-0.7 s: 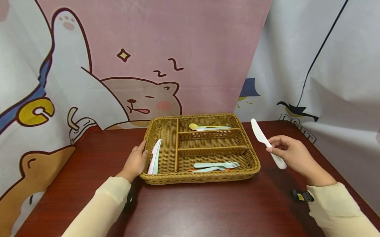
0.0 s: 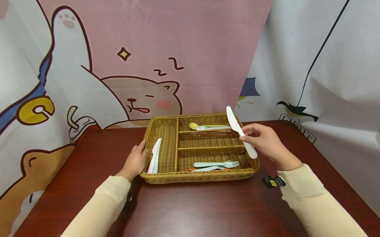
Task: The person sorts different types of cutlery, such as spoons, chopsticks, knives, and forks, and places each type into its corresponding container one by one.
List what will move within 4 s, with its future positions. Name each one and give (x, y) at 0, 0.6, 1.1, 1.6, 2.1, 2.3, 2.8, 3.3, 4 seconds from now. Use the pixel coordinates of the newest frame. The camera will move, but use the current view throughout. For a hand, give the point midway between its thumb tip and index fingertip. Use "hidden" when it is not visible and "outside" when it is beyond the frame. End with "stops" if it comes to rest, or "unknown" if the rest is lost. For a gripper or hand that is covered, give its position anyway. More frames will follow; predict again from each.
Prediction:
white plastic knife: (241, 133) (214, 129) (195, 127) (179, 132) (166, 137) (163, 140) (157, 144) (155, 149) hidden
right hand: (245, 136) (217, 131) (197, 128) (181, 131) (168, 136) (164, 139) (159, 143) (157, 148) unknown

